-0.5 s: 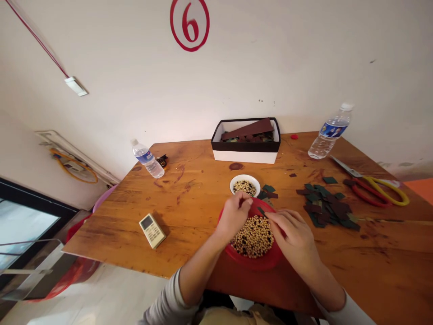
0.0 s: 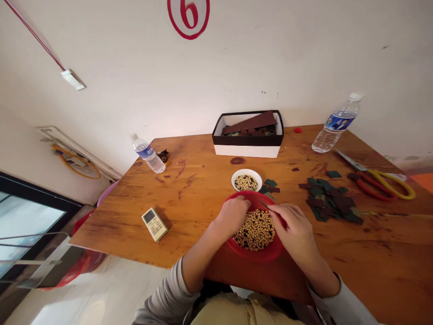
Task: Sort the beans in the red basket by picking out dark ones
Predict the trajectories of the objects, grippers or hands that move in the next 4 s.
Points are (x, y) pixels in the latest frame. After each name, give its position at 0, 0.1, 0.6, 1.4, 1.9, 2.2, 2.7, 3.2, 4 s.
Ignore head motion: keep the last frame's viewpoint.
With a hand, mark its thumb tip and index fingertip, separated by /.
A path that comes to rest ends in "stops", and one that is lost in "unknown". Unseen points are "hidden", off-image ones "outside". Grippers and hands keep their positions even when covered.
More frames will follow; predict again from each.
left hand: (242, 209)/(249, 214) (243, 208)/(249, 214) (258, 204)/(254, 206) (247, 188)/(248, 189) (245, 204)/(249, 207) (248, 205)/(252, 207) (269, 208)/(262, 210) (247, 187)/(249, 189) (251, 206)/(254, 209)

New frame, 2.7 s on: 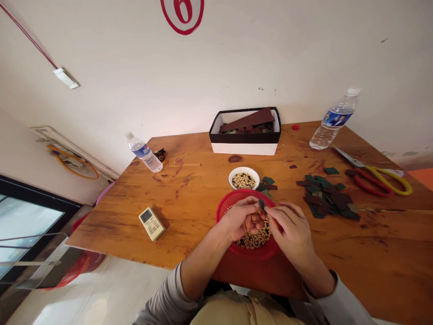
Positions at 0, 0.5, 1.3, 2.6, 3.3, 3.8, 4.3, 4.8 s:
left hand: (265, 206)/(258, 208) (244, 185)/(246, 187) (248, 204)/(252, 207) (241, 182)/(244, 184) (242, 203)/(247, 206) (259, 210)/(254, 209) (259, 206)/(254, 207) (239, 190)/(242, 191)

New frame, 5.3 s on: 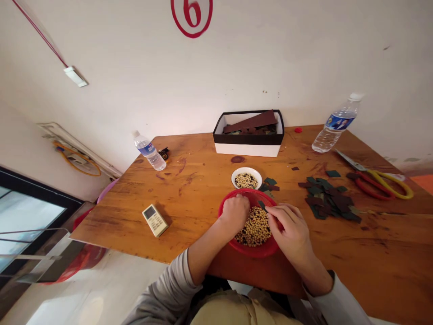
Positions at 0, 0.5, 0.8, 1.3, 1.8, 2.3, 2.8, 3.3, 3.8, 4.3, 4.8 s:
left hand: (242, 205)/(245, 206) (260, 204)/(254, 205) (262, 207)/(256, 208) (245, 183)/(246, 186) (242, 207)/(245, 208) (251, 201)/(249, 203) (265, 209)/(258, 210) (250, 190)/(251, 193) (244, 207)/(247, 207) (243, 204)/(246, 204) (256, 201)/(253, 199)

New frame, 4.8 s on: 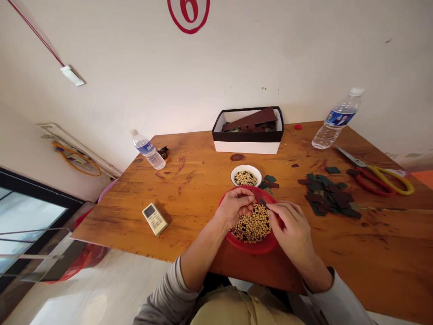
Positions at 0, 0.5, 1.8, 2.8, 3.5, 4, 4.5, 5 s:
left hand: (256, 199)/(252, 197) (260, 200)/(254, 199) (250, 208)/(254, 211) (262, 202)/(257, 204) (248, 190)/(251, 194) (251, 208)/(255, 213) (258, 202)/(253, 204) (260, 205)/(257, 209)

